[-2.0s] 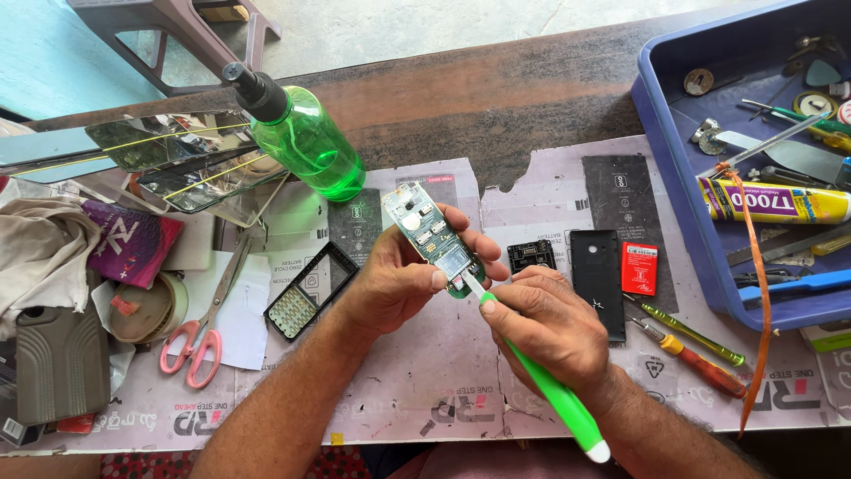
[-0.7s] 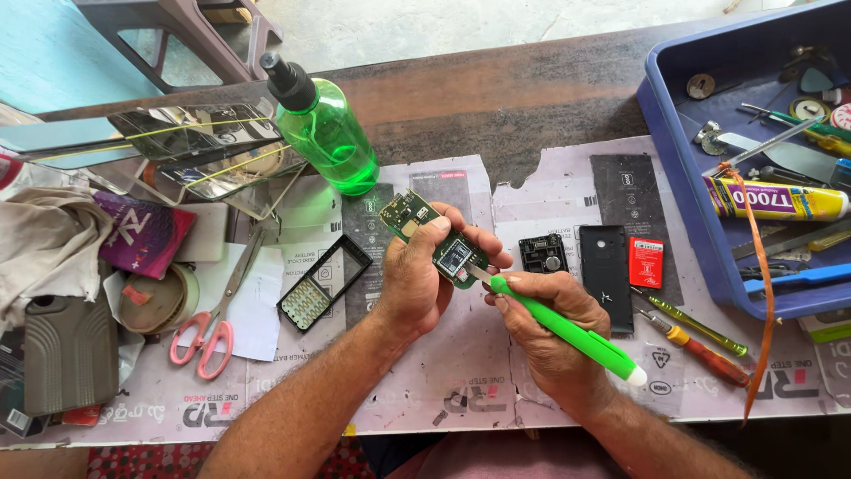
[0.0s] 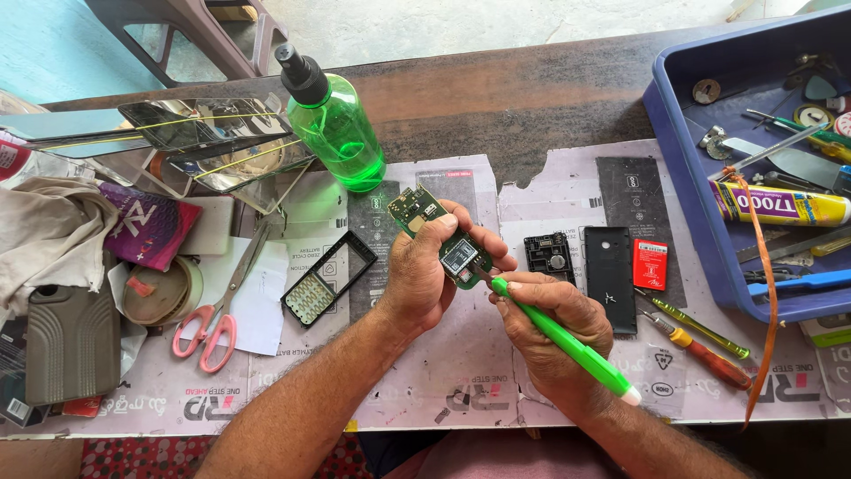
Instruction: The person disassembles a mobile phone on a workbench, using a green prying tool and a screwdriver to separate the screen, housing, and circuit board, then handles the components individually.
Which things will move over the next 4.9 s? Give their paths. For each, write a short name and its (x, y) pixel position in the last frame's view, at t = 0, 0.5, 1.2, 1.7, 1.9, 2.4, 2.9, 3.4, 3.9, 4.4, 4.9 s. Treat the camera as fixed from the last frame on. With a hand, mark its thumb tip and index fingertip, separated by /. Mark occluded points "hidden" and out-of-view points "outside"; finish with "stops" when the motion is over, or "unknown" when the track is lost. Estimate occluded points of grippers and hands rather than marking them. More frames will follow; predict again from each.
green utility knife: (560, 337) (571, 348) (596, 300) (578, 236) stops
left hand: (448, 218)/(462, 221) (444, 217)/(460, 217) (436, 203)/(474, 217) (434, 216)/(464, 223) (440, 228)/(469, 227) (447, 233)/(477, 232) (447, 232)/(477, 230) (453, 235)/(486, 237) (463, 246)/(488, 235) (465, 241)/(480, 232) (467, 262)/(481, 219)
right hand: (502, 307)/(510, 294) (511, 311)/(524, 298) (582, 283)/(565, 260) (492, 308)/(515, 259) (456, 310)/(473, 254) (462, 290)/(474, 259) (460, 287)/(477, 252) (466, 290)/(479, 254) (462, 292)/(473, 257) (461, 290)/(477, 259) (470, 285)/(486, 249)

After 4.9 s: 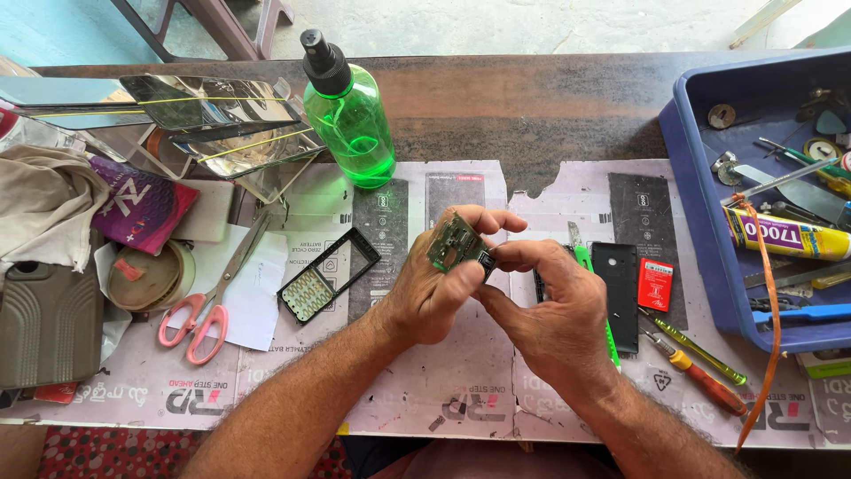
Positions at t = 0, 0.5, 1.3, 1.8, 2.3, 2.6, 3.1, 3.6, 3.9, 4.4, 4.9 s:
green phone circuit board: (460, 247) (476, 261) (500, 282) (503, 275) (500, 279) (498, 272) (487, 234) (501, 249) (501, 251) (497, 253) (493, 261)
left hand: (479, 266)/(493, 225) (503, 309)/(520, 252) (521, 338)/(518, 253) (523, 320)/(528, 247) (523, 323)/(526, 248) (521, 321)/(521, 254) (471, 239)/(508, 227) (473, 245)/(527, 246) (473, 246)/(524, 245) (477, 264)/(517, 249) (481, 282)/(514, 247)
right hand: (476, 289)/(495, 255) (506, 307)/(526, 267) (524, 322)/(543, 277) (518, 318)/(544, 264) (520, 317)/(556, 265) (518, 316)/(555, 264) (538, 283)/(556, 263) (538, 286)/(556, 266) (539, 285)/(555, 264) (542, 287)/(559, 266) (511, 317)/(541, 256)

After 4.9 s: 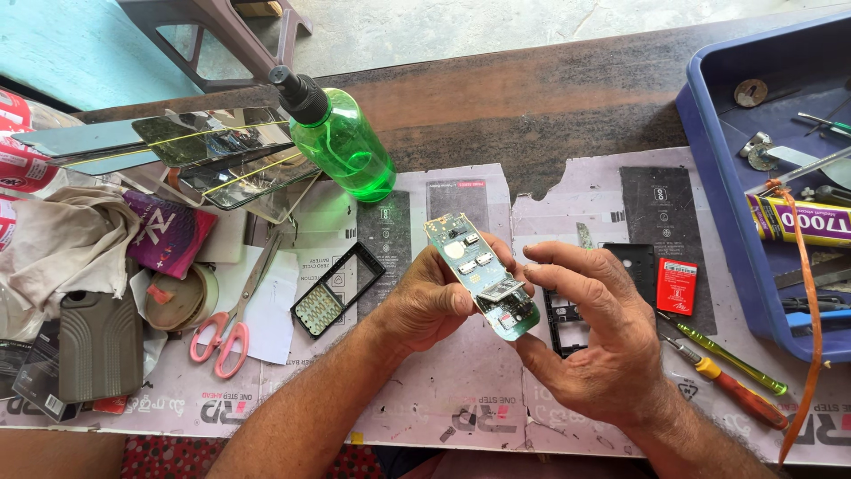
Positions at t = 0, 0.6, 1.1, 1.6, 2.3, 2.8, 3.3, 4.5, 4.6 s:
green phone circuit board: (481, 275) (488, 291) (494, 295) (482, 292) (486, 283) (494, 288) (501, 286) (503, 294) (504, 295)
left hand: (465, 302)/(507, 258) (457, 311)/(514, 276) (465, 315)/(518, 286) (467, 339)/(507, 271) (468, 314)/(502, 247) (467, 318)/(506, 244) (470, 308)/(503, 229) stops
right hand: (505, 334)/(529, 270) (507, 341)/(532, 290) (504, 339)/(528, 288) (501, 340)/(524, 280) (506, 345)/(530, 277) (509, 351)/(540, 282) (508, 349)/(545, 285) (506, 356)/(548, 291) (506, 356)/(548, 291)

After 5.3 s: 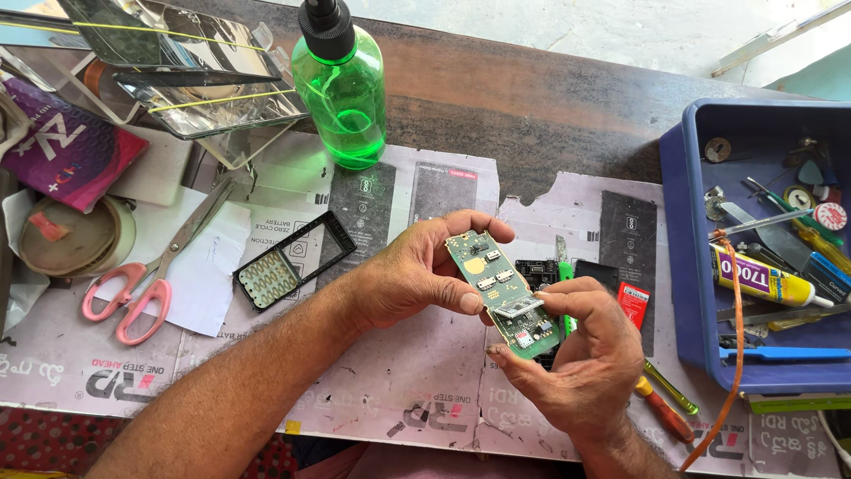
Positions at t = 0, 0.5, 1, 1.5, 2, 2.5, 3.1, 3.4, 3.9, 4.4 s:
green phone circuit board: (501, 293) (497, 291) (482, 274) (480, 323) (445, 269) (440, 259) (440, 278) stops
green spray bottle: (340, 87) (340, 87) (340, 87) (348, 92) outside (488, 442) (502, 422) (501, 418) stops
left hand: (477, 307)/(510, 235) (472, 296)/(507, 226) (459, 273)/(503, 227) (455, 325)/(514, 287) (412, 276)/(480, 211) (402, 273)/(484, 176) (399, 292)/(503, 191) (397, 295)/(502, 203) (399, 292)/(508, 202) (407, 285)/(504, 201)
right hand: (495, 351)/(545, 300) (488, 349)/(538, 302) (571, 253)/(609, 233) (328, 155)/(338, 2) outside (459, 467)/(507, 415) (469, 466)/(523, 382) (472, 472)/(520, 382) (471, 469)/(519, 381) (464, 452)/(524, 381)

